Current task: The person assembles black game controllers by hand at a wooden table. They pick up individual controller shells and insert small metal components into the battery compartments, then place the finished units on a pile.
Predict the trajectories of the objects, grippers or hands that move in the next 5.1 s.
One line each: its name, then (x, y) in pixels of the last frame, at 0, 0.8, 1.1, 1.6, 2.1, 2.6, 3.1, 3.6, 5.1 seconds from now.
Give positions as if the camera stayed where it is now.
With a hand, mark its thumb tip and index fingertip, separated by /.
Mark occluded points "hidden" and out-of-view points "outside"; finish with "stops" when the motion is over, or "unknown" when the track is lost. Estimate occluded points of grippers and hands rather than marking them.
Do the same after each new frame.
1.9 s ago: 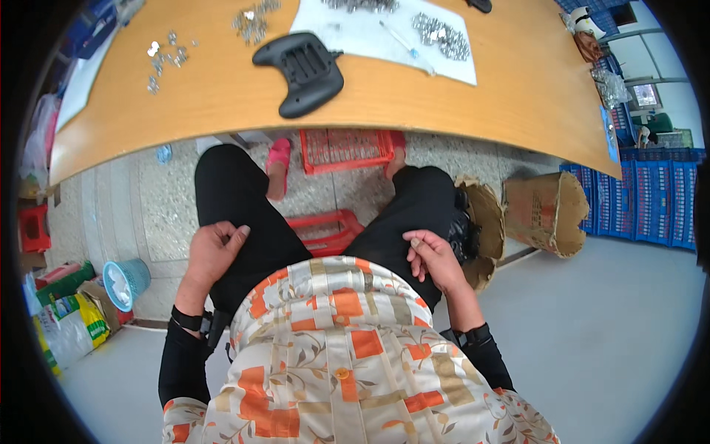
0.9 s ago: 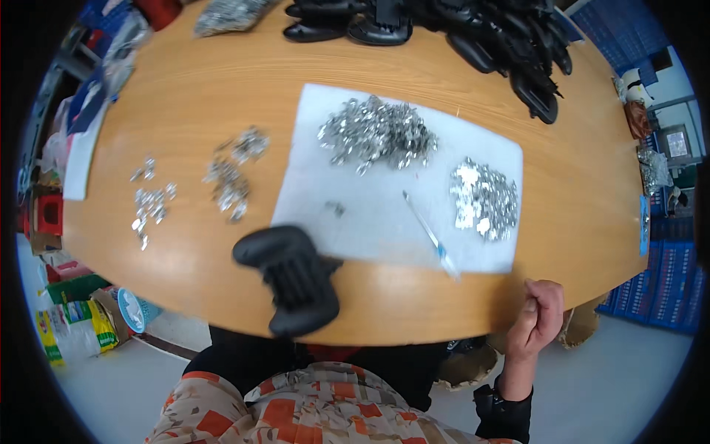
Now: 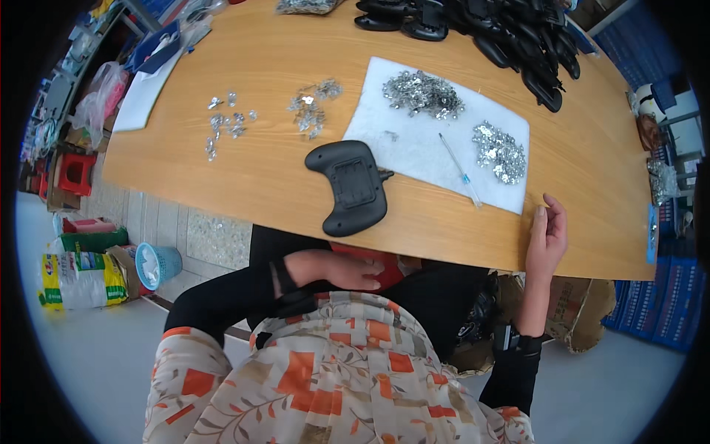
black game controller shell: (353, 185) (358, 189) (348, 179) (350, 182) (347, 190) (346, 192) (345, 193) (348, 191) (387, 220)
small metal battery contact: hidden hidden hidden (414, 130) (355, 164) (357, 169) (352, 172) hidden hidden
left hand: (377, 285)/(375, 274) (326, 179)/(336, 189) (338, 172)/(339, 160) (337, 162)/(336, 147) (336, 167)/(342, 162) (340, 168)/(346, 163) (341, 171)/(349, 166) (339, 165)/(342, 158) (370, 201)/(380, 169)
right hand: (541, 211)/(542, 201) (387, 210)/(393, 188) (405, 184)/(407, 172) (421, 135)/(420, 134) (365, 166)/(363, 161) (367, 171)/(368, 166) (363, 174)/(369, 169) (385, 168)/(395, 152) (403, 196)/(397, 183)

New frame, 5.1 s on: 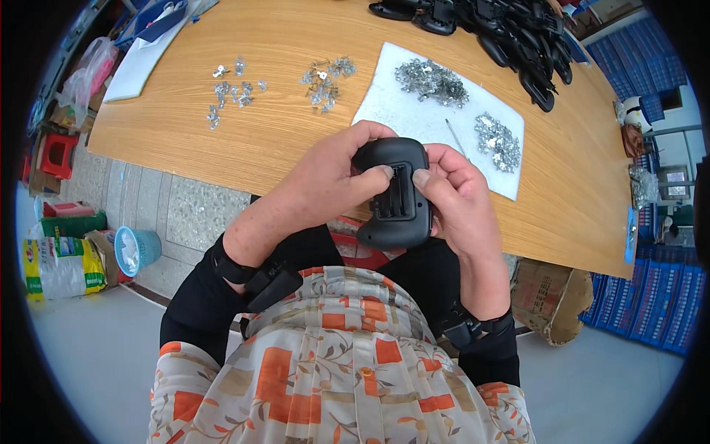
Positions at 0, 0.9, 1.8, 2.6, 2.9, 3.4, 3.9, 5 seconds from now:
black game controller shell: (397, 193) (346, 174) (382, 152) (360, 178) (361, 176) (358, 178) (361, 182) (357, 184)
small metal battery contact: hidden hidden hidden hidden hidden hidden (361, 75) (379, 120)
left hand: (382, 174)/(391, 144) (379, 191)/(385, 156) (377, 120)/(405, 124) (367, 145)/(372, 148) (360, 142)/(366, 146) (361, 146)/(368, 148) (364, 148)/(372, 144) (353, 123)/(363, 134)
right hand: (416, 169)/(408, 157) (378, 153)/(380, 132) (376, 210)/(396, 163) (461, 170)/(460, 172) (449, 108)/(447, 99) (386, 79)/(384, 72) (370, 74)/(370, 70) (384, 122)/(384, 124)

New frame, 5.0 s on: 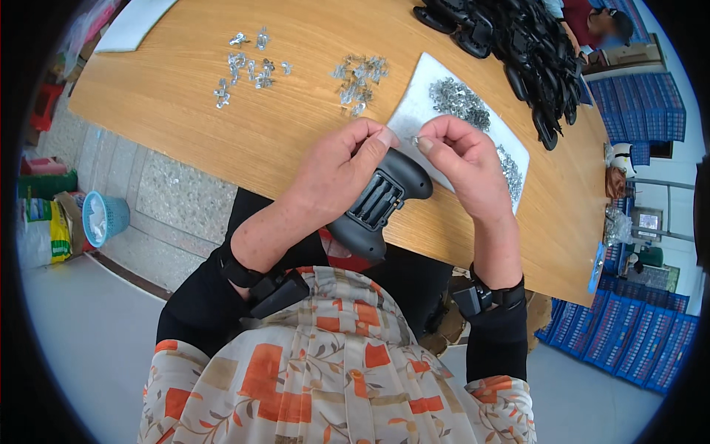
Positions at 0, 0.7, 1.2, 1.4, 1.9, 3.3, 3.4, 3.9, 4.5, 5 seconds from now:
black game controller shell: (377, 201) (380, 203) (382, 202) (385, 209) (392, 219) (366, 192) (366, 190) (432, 179) (334, 176) (292, 155)
small metal battery contact: (415, 140) (400, 188) hidden hidden hidden hidden hidden hidden hidden hidden
left hand: (387, 137)/(391, 148) (391, 142)/(386, 146) (388, 139)/(397, 147) (392, 160)/(401, 154) (388, 201)/(411, 160) (389, 200)/(416, 189) (388, 194)/(418, 184) (404, 160)/(402, 127) (325, 153)/(331, 142) (284, 127)/(287, 94)
right hand: (421, 144)/(418, 144) (413, 189)/(418, 189) (437, 177)/(432, 176) (438, 178)/(418, 182) (437, 185)/(420, 190) (423, 185)/(406, 189) (427, 187)/(410, 189) (445, 211)/(451, 177) (374, 140)/(371, 137) (306, 67)/(310, 64)

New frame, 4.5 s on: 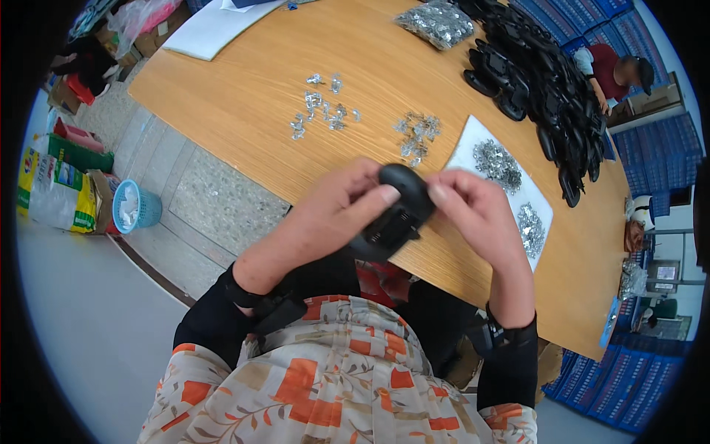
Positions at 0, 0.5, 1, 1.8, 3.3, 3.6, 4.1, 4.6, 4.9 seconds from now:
black game controller shell: (393, 216) (359, 194) (388, 214) (429, 238) stops
small metal battery contact: hidden (365, 117) (392, 161) (461, 192) (448, 219) (443, 219) (438, 223) hidden hidden
left hand: (389, 197)/(394, 188) (356, 168)/(360, 140) (387, 166)/(395, 161) (439, 204)/(440, 181) (430, 230)/(444, 201) (428, 234)/(446, 203) (433, 222)/(444, 204) (431, 218)/(442, 203) (427, 222)/(442, 202)
right hand: (430, 191)/(425, 188) (374, 117)/(377, 115) (403, 173)/(407, 163) (463, 207)/(463, 204) (459, 226)/(459, 222) (452, 226)/(453, 222) (445, 230)/(452, 226) (461, 237)/(468, 226) (464, 238)/(476, 221)

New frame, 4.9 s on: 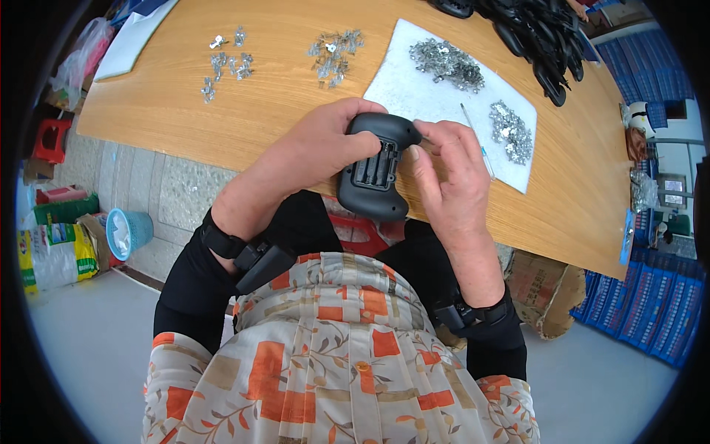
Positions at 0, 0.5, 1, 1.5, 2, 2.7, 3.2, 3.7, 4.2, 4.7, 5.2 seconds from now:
black game controller shell: (376, 165) (402, 170) (410, 168) (411, 172) (367, 136) (374, 173) (423, 234) (451, 208) (499, 256) hidden hidden
left hand: (367, 143)/(385, 118) (382, 145)/(397, 119) (393, 154)/(408, 112) (397, 157)/(409, 120) (384, 118)/(412, 114) (391, 149)/(428, 159) (419, 193)/(463, 235) (459, 237)/(431, 167) (480, 232)/(466, 168) (480, 111)/(477, 90) outside
right hand: (418, 150)/(425, 126) (423, 155)/(417, 143) (427, 155)/(426, 142) (431, 153)/(425, 142) (433, 141)/(422, 126) (445, 172)/(440, 160) (483, 211)/(466, 202) (499, 213)/(488, 207) (540, 262)/(535, 245) (514, 327)/(517, 326) (552, 283)/(554, 275)

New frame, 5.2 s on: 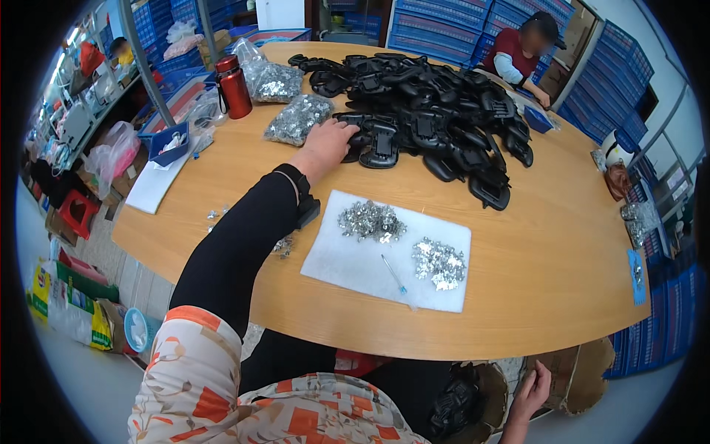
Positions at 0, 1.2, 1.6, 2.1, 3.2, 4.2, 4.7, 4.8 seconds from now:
black game controller shell: (351, 133) (369, 293) (368, 283) (373, 325) (376, 302) (371, 308) (365, 300) (359, 301)
small metal battery contact: hidden hidden hidden hidden (425, 292) (367, 301) (372, 299) (388, 298)
left hand: (349, 143)/(356, 125) (359, 255)/(380, 254) (351, 277)/(364, 248) (365, 308)/(384, 272) (372, 296)/(384, 299) (354, 297)/(353, 300) (351, 299)/(357, 300) (345, 298)/(360, 290)
right hand: (536, 375)/(538, 366) (415, 310)/(415, 296) (396, 313)/(394, 307) (403, 331)/(408, 317) (428, 297)/(427, 292) (380, 318)/(387, 320) (378, 303)/(377, 301) (393, 304)/(395, 302)

